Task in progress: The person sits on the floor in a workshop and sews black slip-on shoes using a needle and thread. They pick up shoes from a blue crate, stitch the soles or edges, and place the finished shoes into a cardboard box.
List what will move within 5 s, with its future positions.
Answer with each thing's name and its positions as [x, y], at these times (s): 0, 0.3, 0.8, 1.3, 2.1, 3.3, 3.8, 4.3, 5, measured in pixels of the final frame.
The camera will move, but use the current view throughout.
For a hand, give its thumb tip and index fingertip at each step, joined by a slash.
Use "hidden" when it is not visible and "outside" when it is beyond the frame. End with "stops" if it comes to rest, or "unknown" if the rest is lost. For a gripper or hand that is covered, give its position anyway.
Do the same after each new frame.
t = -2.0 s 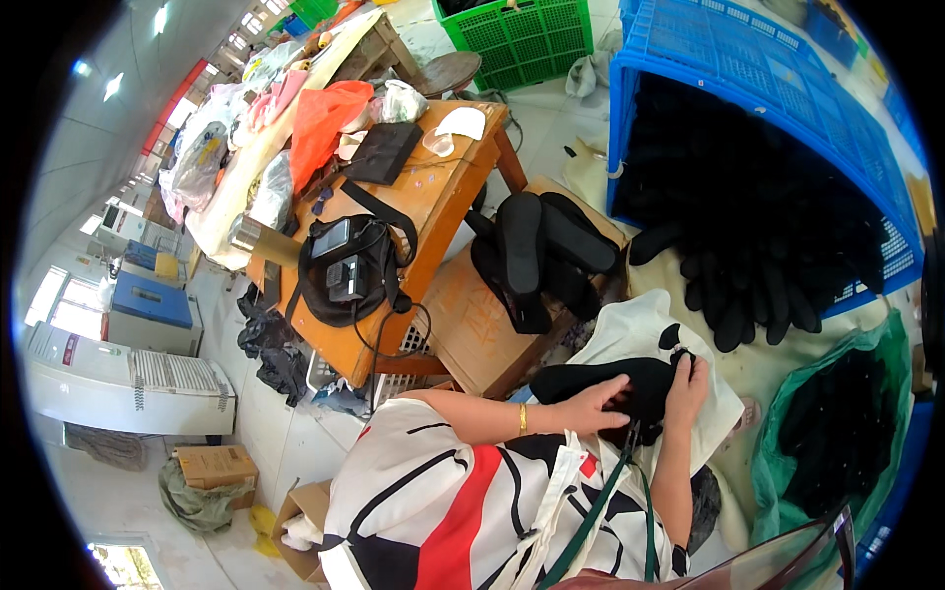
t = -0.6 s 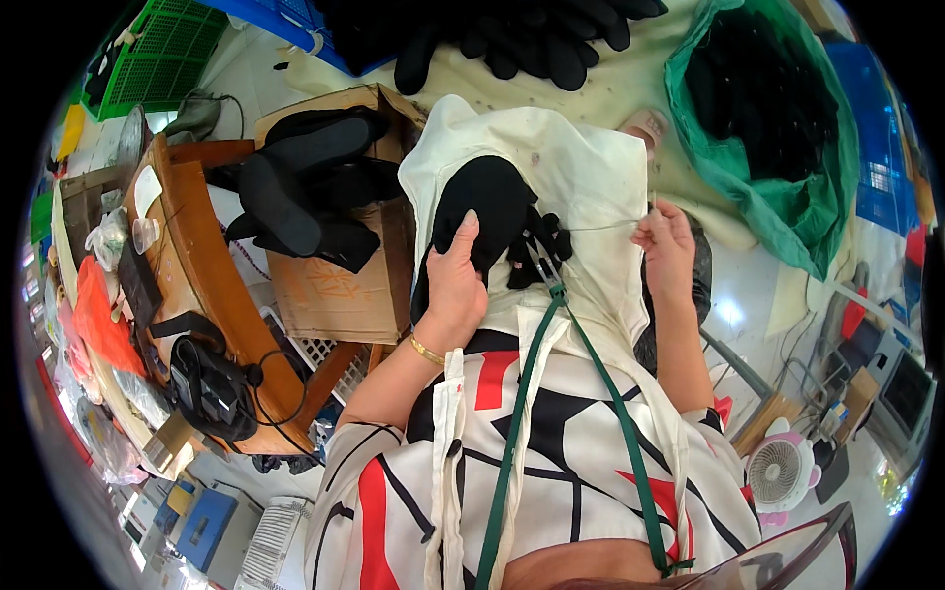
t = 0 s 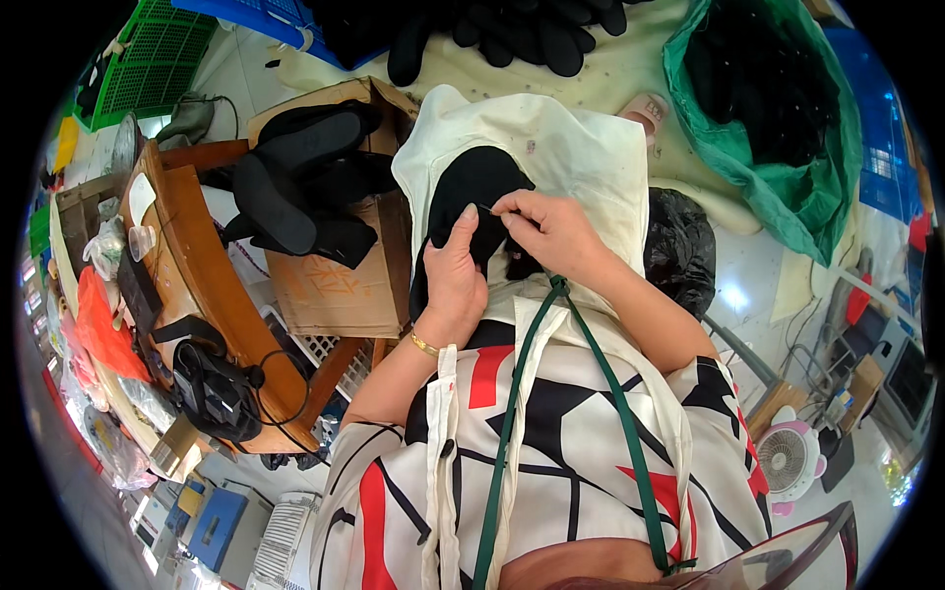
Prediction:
black slip-on shoe: [467, 204] [466, 204] [470, 202] [469, 204] [478, 212] [535, 205] [531, 186] stops
sewing needle with black thread: [489, 209] [488, 210] [492, 213] [492, 213] [563, 172] [635, 211] [563, 246] [552, 253] [548, 255]
left hand: [473, 209]/[462, 199] [473, 209]/[463, 201] [472, 213]/[469, 202] [475, 212]/[474, 207] [534, 230]/[519, 231] [533, 250]/[528, 241] [539, 250]/[538, 237] [532, 241]/[534, 236] [536, 242]/[536, 237]
right hand: [509, 220]/[502, 211] [510, 220]/[503, 212] [507, 221]/[502, 214] [502, 221]/[502, 213] [566, 171]/[565, 172] [637, 224]/[630, 219] [574, 260]/[565, 256] [567, 273]/[561, 263] [564, 270]/[558, 263]

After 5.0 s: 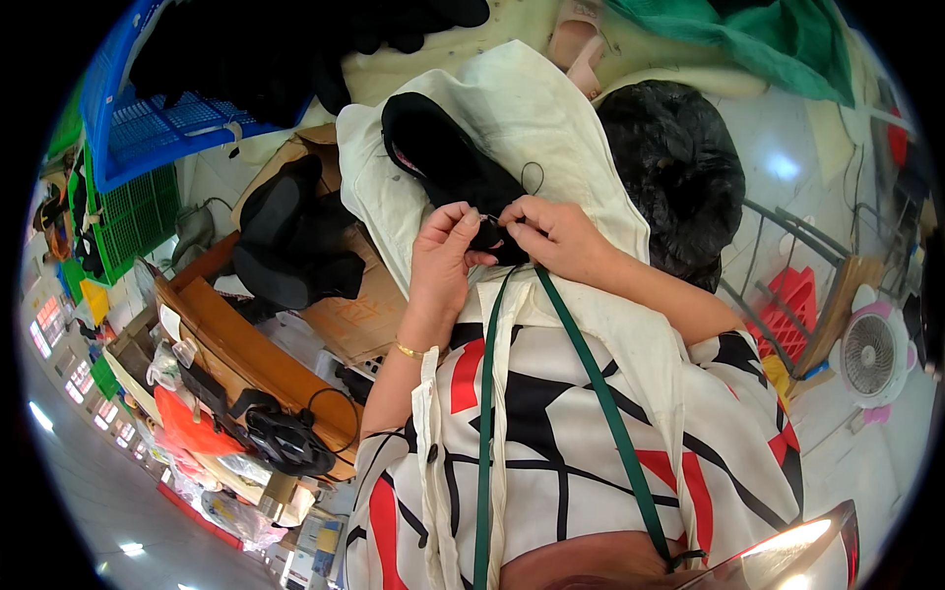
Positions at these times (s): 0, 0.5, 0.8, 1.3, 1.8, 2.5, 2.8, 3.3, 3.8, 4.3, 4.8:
sewing needle with black thread: [493, 220] hidden hidden hidden hidden hidden [506, 184] [475, 246] [668, 109] [490, 224] [490, 225]
small black fabric bow: [484, 230] [507, 219] [510, 221] [509, 224] [505, 225] [505, 231] [501, 232] [488, 250] [496, 249] [497, 244] [497, 240]
left hand: [472, 214]/[475, 207] [501, 226]/[497, 216] [505, 232]/[498, 219] [501, 235]/[494, 221] [494, 237]/[489, 226] [495, 242]/[491, 229] [495, 245]/[488, 231] [491, 252]/[486, 237] [488, 259]/[485, 241] stops
right hand: [515, 228]/[509, 223] [513, 225]/[510, 228] [511, 224]/[511, 226] [514, 232]/[510, 230] [518, 235]/[503, 230] [503, 240]/[490, 213] [517, 201]/[509, 195] [493, 248]/[497, 247] [697, 95]/[676, 112] [509, 224]/[505, 218] [513, 225]/[504, 219]

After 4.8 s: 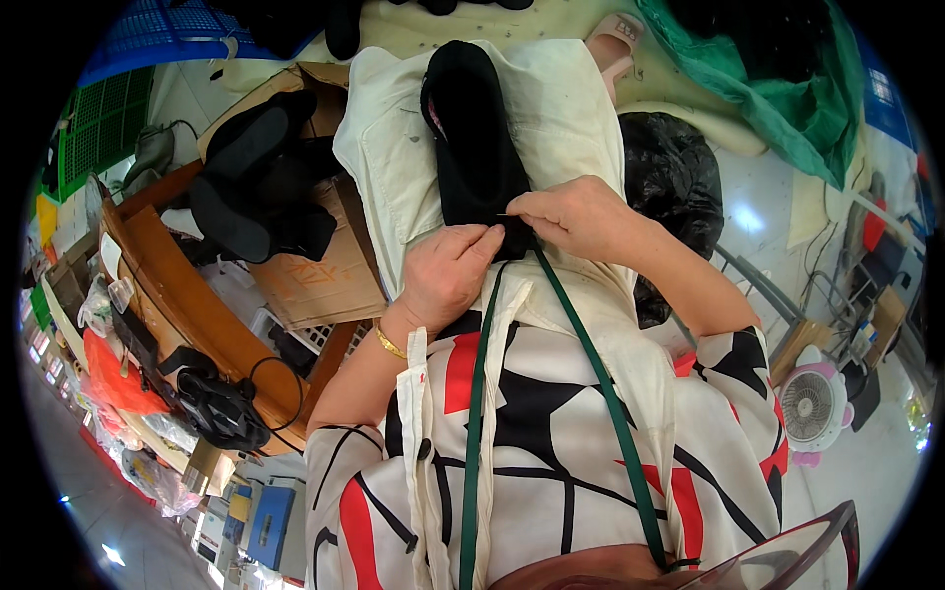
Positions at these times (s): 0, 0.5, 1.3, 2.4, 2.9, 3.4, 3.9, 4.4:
sewing needle with black thread: [503, 215] [493, 213] [480, 151] [492, 230] [487, 230] [490, 220] [492, 217] [477, 216]
small black fabric bow: [509, 233] [508, 240] [494, 235] [480, 230] stops
left hand: [488, 248]/[500, 232] [493, 249]/[502, 235] [479, 241]/[481, 230] [472, 239]/[468, 229] [470, 240]/[465, 231] [478, 234]/[468, 225] [479, 240]/[471, 227] [472, 248]/[475, 232]
right hand: [529, 222]/[520, 213] [501, 220]/[504, 209] [485, 130]/[479, 150] [512, 236]/[504, 228] [507, 243]/[508, 232] [498, 224]/[501, 217] [499, 221]/[506, 220] [487, 221]/[491, 214]

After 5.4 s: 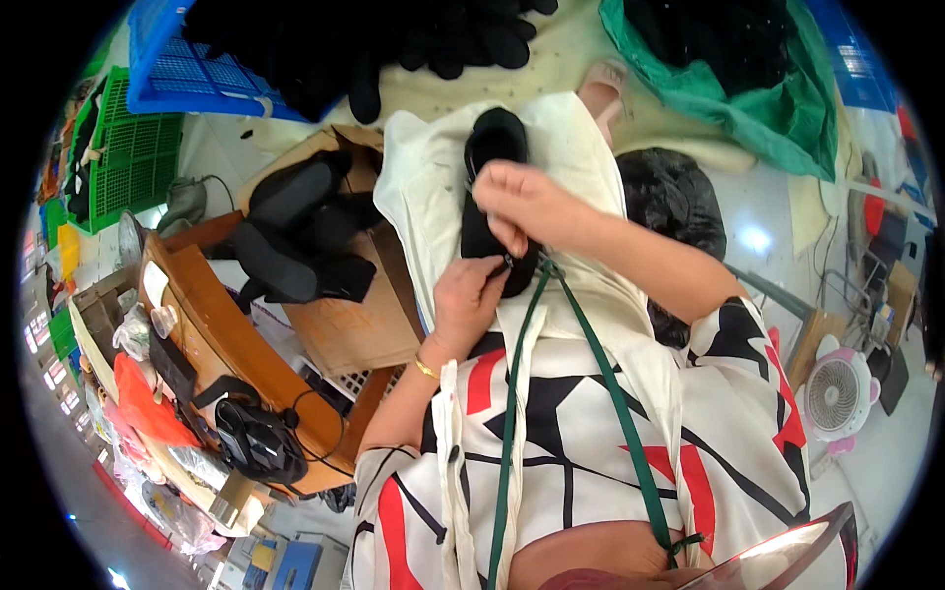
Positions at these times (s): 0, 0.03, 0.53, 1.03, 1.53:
sewing needle with black thread: [471, 187] [475, 180] [531, 121] [553, 119] [551, 128]
right hand: [479, 191]/[486, 206] [481, 179]/[486, 194] [532, 97]/[543, 116] [564, 111]/[557, 103] [570, 113]/[564, 112]

